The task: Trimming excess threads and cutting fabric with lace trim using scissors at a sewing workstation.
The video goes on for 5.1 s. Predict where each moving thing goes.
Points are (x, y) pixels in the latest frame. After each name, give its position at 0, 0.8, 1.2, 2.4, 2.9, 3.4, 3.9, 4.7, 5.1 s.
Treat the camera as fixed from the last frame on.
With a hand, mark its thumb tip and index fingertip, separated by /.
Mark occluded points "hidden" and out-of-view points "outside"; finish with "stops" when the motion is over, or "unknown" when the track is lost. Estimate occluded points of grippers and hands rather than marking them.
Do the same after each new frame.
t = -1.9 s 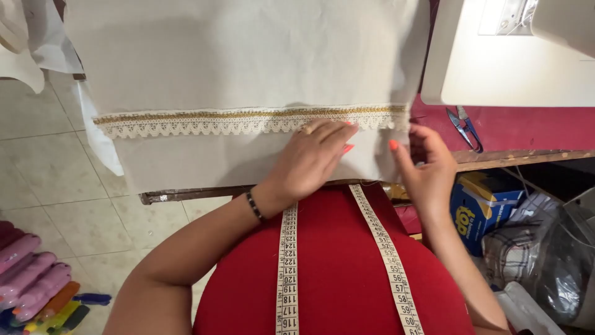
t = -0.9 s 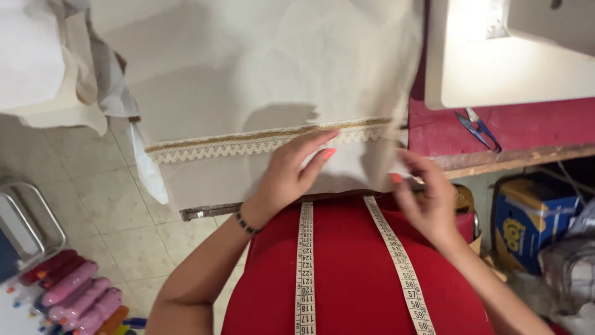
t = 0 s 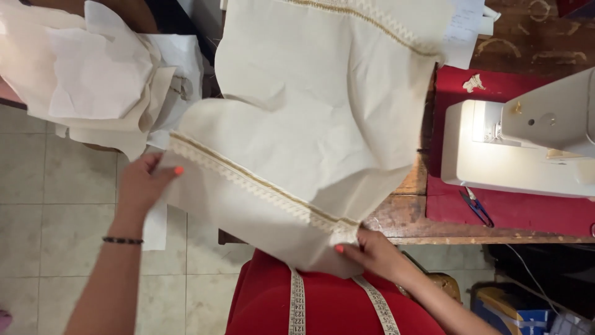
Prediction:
cream fabric with gold lace trim: (311, 121) (292, 117) (292, 115) (322, 126) (320, 121) (328, 107) (300, 129) (310, 107) (310, 104)
left hand: (178, 170)/(175, 161) (191, 232)/(188, 221) (193, 215)/(195, 234) (287, 117)/(296, 110) (362, 162)/(362, 130) (334, 79)/(338, 75) (303, 92)/(305, 89) (338, 154)/(335, 124) (340, 168)/(332, 135)
right hand: (339, 249)/(333, 245) (403, 2)/outside outside (398, 188)/(406, 175) (391, 99)/(405, 91) (383, 84)/(377, 78) (323, 141)/(314, 137) (392, 74)/(398, 76) (389, 79)/(394, 76)

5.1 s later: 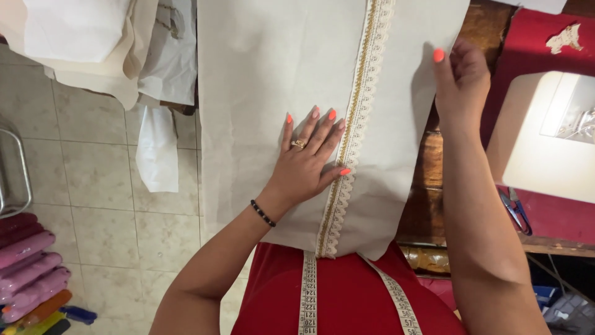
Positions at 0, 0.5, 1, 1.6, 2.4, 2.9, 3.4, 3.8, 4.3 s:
cream fabric with gold lace trim: (302, 112) (313, 130) (320, 162) (300, 198) (300, 198) (305, 183) (305, 184) (294, 183) (294, 183)
blue thread snips: (516, 211) (516, 211) (516, 211) (519, 218) (385, 227) (410, 234) (427, 245) (378, 232) (372, 228)
left hand: (349, 168)/(344, 124) (374, 150)/(368, 106) (385, 153)/(377, 109) (370, 242)/(379, 189) (343, 230)/(343, 220) (356, 213)/(352, 210) (357, 262)/(360, 252) (349, 248)/(346, 234) (341, 245)/(343, 239)
right hand: (437, 49)/(445, 41) (413, 203)/(439, 182) (417, 230)/(439, 224) (506, 218)/(528, 223) (365, 235)/(370, 214) (395, 234)/(395, 228) (402, 263)/(411, 236) (367, 241)/(371, 231) (361, 235)/(369, 231)

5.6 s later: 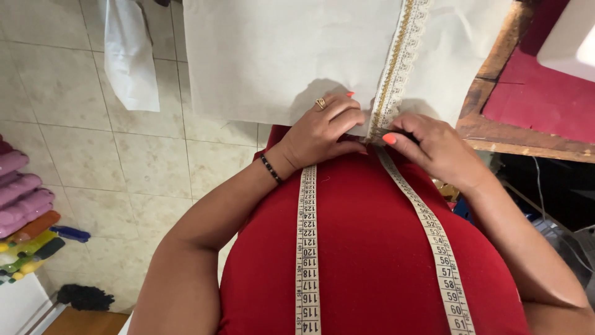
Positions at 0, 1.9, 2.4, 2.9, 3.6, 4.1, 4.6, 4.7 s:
cream fabric with gold lace trim: (316, 51) (334, 10) (314, 46) stops
blue thread snips: (403, 134) (583, 124) stops
silver metal scissors: hidden hidden (444, 134) (415, 113) (410, 109) stops
left hand: (371, 151)/(362, 122) (366, 130)/(369, 108) (377, 130)/(380, 90) (374, 134)/(378, 80) stops

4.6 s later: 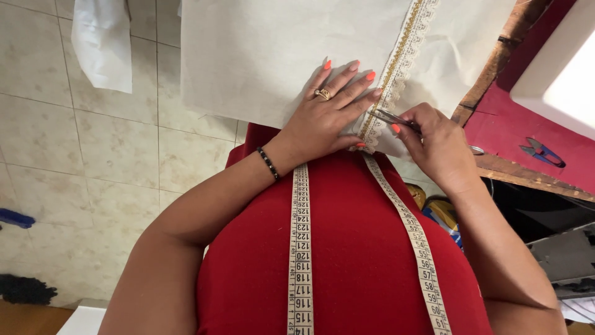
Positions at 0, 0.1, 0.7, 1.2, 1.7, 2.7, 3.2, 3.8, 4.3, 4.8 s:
cream fabric with gold lace trim: (316, 51) (316, 51) (316, 51) (324, 36) (331, 28) outside outside stops
silver metal scissors: (403, 122) (402, 122) (464, 129) (423, 104) (419, 100) (466, 74) (439, 63) (434, 59) (439, 57) (440, 54)
left hand: (369, 142)/(379, 93) (369, 141)/(380, 93) (376, 142)/(378, 85) (380, 114)/(399, 55) (387, 114)/(400, 51) (392, 95)/(402, 29) (390, 79)/(418, 1) (392, 78)/(419, 2) (389, 77)/(421, 1) (384, 75)/(417, 2)
right hand: (397, 128)/(406, 122) (396, 128)/(405, 121) (453, 133)/(467, 126) (415, 108)/(424, 108) (412, 106)/(418, 104) (455, 82)/(463, 77) (430, 68)/(439, 60) (428, 65)/(434, 59) (432, 61)/(443, 57) (431, 57)/(434, 55)

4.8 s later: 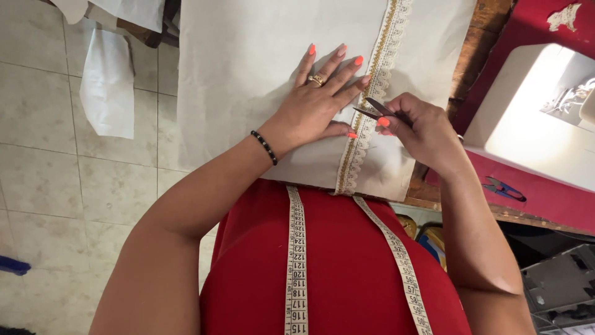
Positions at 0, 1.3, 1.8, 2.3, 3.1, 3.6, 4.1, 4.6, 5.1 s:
cream fabric with gold lace trim: (302, 79) (302, 79) (302, 79) (302, 79) (302, 79) (302, 79) (302, 79) (316, 72) (301, 72)
silver metal scissors: (392, 115) (435, 106) stops
left hand: (349, 132)/(368, 78) (346, 104)/(347, 103) (369, 55)/(396, 27) outside unknown
right hand: (383, 120)/(386, 118) (353, 118)/(354, 108) (368, 115)/(366, 110) (372, 144)/(374, 142) (333, 213)/(338, 214) (344, 281)/(346, 292) (366, 289)/(365, 302) (392, 189)/(394, 187) (359, 164)/(363, 157)

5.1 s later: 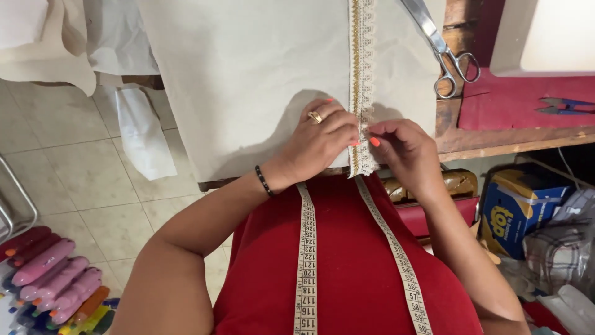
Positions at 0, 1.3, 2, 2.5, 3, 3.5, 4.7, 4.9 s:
left hand: (359, 138)/(355, 134) (351, 160)/(358, 134) (346, 155)/(352, 124) (348, 154)/(345, 132) (346, 152)/(341, 131) (354, 120)/(352, 121) (350, 123)/(350, 71) (350, 122)/(350, 71)
right hand: (371, 140)/(373, 131) (364, 152)/(368, 143) (360, 160)/(364, 153) (368, 134)/(358, 136) (360, 144)/(359, 144) (373, 111)/(375, 107) (365, 87)/(364, 92) (391, 95)/(381, 101)

